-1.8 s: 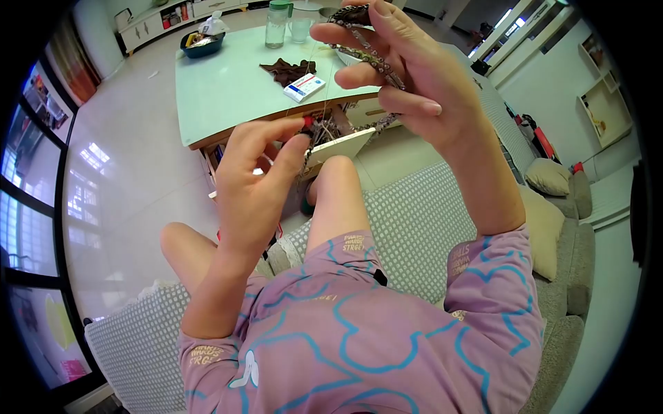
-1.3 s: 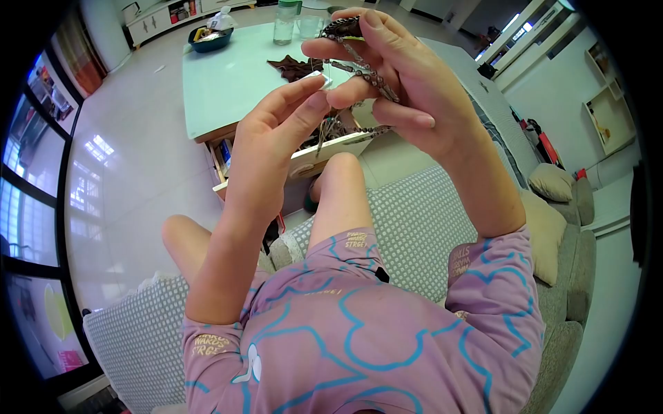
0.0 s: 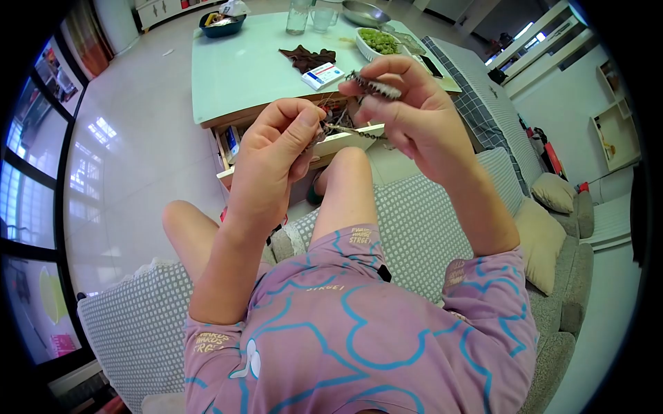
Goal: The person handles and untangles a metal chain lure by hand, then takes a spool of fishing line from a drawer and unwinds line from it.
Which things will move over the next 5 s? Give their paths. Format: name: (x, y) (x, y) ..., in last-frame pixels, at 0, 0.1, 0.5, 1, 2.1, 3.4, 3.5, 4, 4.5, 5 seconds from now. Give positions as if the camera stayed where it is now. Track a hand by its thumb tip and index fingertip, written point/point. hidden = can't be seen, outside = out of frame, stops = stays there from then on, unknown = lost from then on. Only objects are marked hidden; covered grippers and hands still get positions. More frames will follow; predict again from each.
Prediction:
metal chain with oval pendant: (367, 93) (363, 108) (354, 129) (352, 143) (356, 129) (346, 121) (347, 120) (353, 118) (346, 125) (343, 128)
left hand: (308, 108)/(317, 111) (310, 110)/(316, 114) (307, 126)/(310, 118) (317, 156)/(316, 156) (280, 147)/(290, 155) (309, 175)/(304, 166) (284, 167)/(294, 171) (229, 162)/(247, 169) (279, 163)/(278, 149) (327, 186)/(320, 161)
right hand: (375, 100)/(368, 73) (365, 119)/(362, 85) (351, 147)/(357, 108) (346, 162)/(347, 122) (353, 144)/(355, 103) (347, 135)/(344, 95) (352, 131)/(347, 92) (358, 129)/(352, 94) (352, 139)/(344, 104) (346, 143)/(338, 109)

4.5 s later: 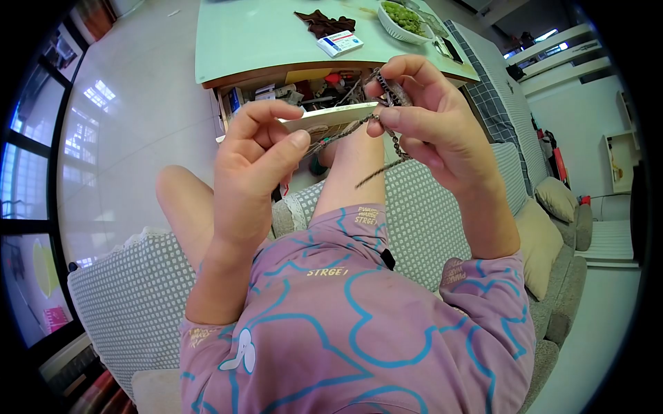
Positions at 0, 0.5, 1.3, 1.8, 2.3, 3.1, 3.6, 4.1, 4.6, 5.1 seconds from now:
metal chain with oval pendant: (387, 97) (380, 100) (365, 119) (363, 121) (361, 128) (365, 141) (350, 147) (345, 157) (371, 164) (388, 164)
left hand: (297, 133)/(297, 115) (351, 165)/(344, 134) (341, 142)/(344, 137) (289, 114)/(316, 126) (287, 107)/(322, 141) (327, 156)/(324, 163) (295, 131)/(302, 141) (295, 127)/(296, 142) (275, 120)/(293, 129) (236, 123)/(249, 127)
right hand: (395, 114)/(386, 72) (386, 118)/(377, 77) (374, 133)/(359, 107) (375, 126)/(361, 106) (369, 135)/(346, 120) (377, 146)/(349, 128) (377, 147)/(355, 140) (369, 162)/(363, 148) (392, 161)/(387, 156) (403, 158)/(401, 155)

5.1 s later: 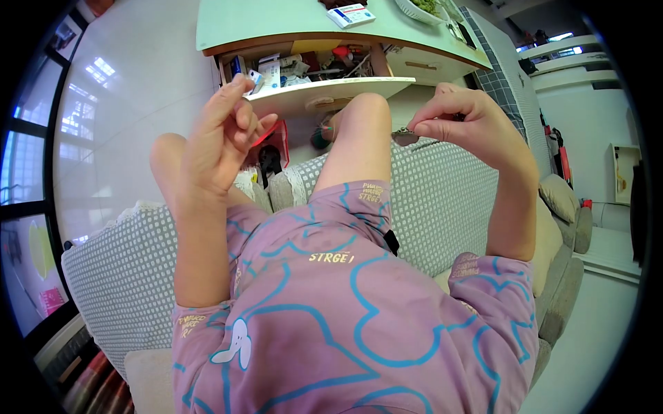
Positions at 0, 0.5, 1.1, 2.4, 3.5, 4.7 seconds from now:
metal chain with oval pendant: (404, 136) (379, 193) (402, 201) (417, 162) (405, 142) (377, 163)
left hand: (236, 81)/(249, 87) (260, 115)/(269, 122) (249, 118)/(258, 125) (169, 202)/(170, 189) (375, 152)/(380, 131) (270, 101)/(343, 136)
right hand: (421, 130)/(419, 127) (396, 167)/(388, 164) (417, 202)/(416, 195) (440, 146)/(426, 151) (444, 110)/(422, 135) (397, 140)/(388, 135)

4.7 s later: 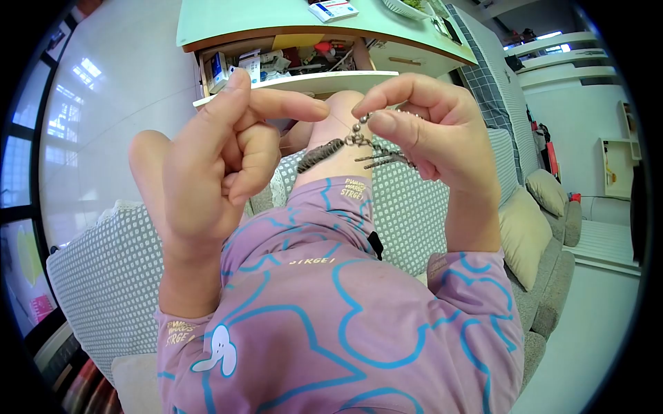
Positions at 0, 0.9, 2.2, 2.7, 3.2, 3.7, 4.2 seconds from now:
metal chain with oval pendant: (350, 142) (360, 137) (318, 87) (350, 33) outside outside (340, 37)
left hand: (231, 78)/(311, 113) (279, 124)/(332, 132) (266, 28)/(289, 28) (297, 6)/(316, 9) (324, 47)/outside outside outside
right hand: (372, 115)/(362, 113) (369, 90)/(349, 108) (347, 83)/(347, 40) (348, 69)/(354, 40) (453, 9)/(420, 6) (425, 11)/(401, 21) (361, 38)/(346, 38)

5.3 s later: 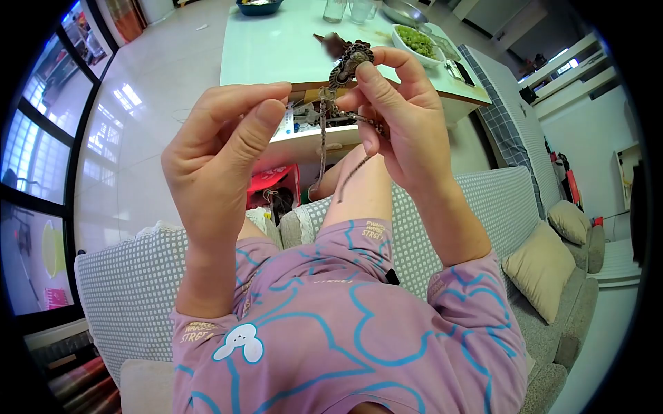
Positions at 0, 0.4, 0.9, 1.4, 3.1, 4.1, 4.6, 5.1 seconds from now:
metal chain with oval pendant: (350, 64) (353, 58) (325, 55) (298, 35) (317, 109) (446, 247) (449, 258) (449, 258)
left hand: (274, 110)/(274, 90) (212, 114)/(228, 94) (194, 99)/(202, 86) (288, 54)/(288, 55) (448, 64)/(421, 61) (220, 191)/(223, 186) (325, 206)/(334, 186) (314, 170)/(314, 171)
right hand: (367, 67)/(363, 58) (369, 61)/(365, 51) (343, 56)/(341, 48) (326, 58)/(332, 48) (391, 66)/(361, 60) (464, 235)/(460, 236) (472, 256)/(473, 256) (360, 200)/(352, 191)

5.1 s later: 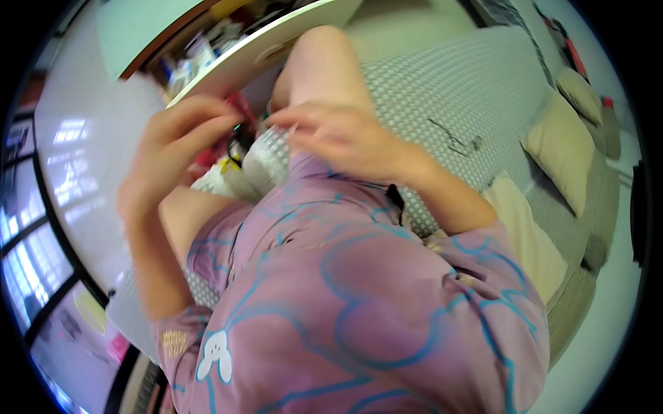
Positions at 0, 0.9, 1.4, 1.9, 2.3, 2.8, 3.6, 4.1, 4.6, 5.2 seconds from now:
black spool of fishing line: hidden hidden hidden hidden hidden hidden (188, 52) (119, 68) (76, 162) (24, 216)
left hand: (215, 123)/(218, 122) (102, 134)/(104, 134) (88, 286)/(90, 279) (126, 283)/(130, 281) (136, 286)/(140, 286) (135, 284)/(140, 283) (158, 351)/(160, 346) (200, 345)/(201, 343) (58, 207)/(41, 182) unknown
right hand: (304, 133)/(289, 120) (431, 104)/(414, 109) (412, 152)/(415, 161) (235, 125)/(236, 126) (241, 120)/(248, 123) (240, 113)/(246, 112) (200, 46)/(212, 36) (133, 57)/(140, 40) (85, 138)/(89, 110) (179, 131)/(179, 110)

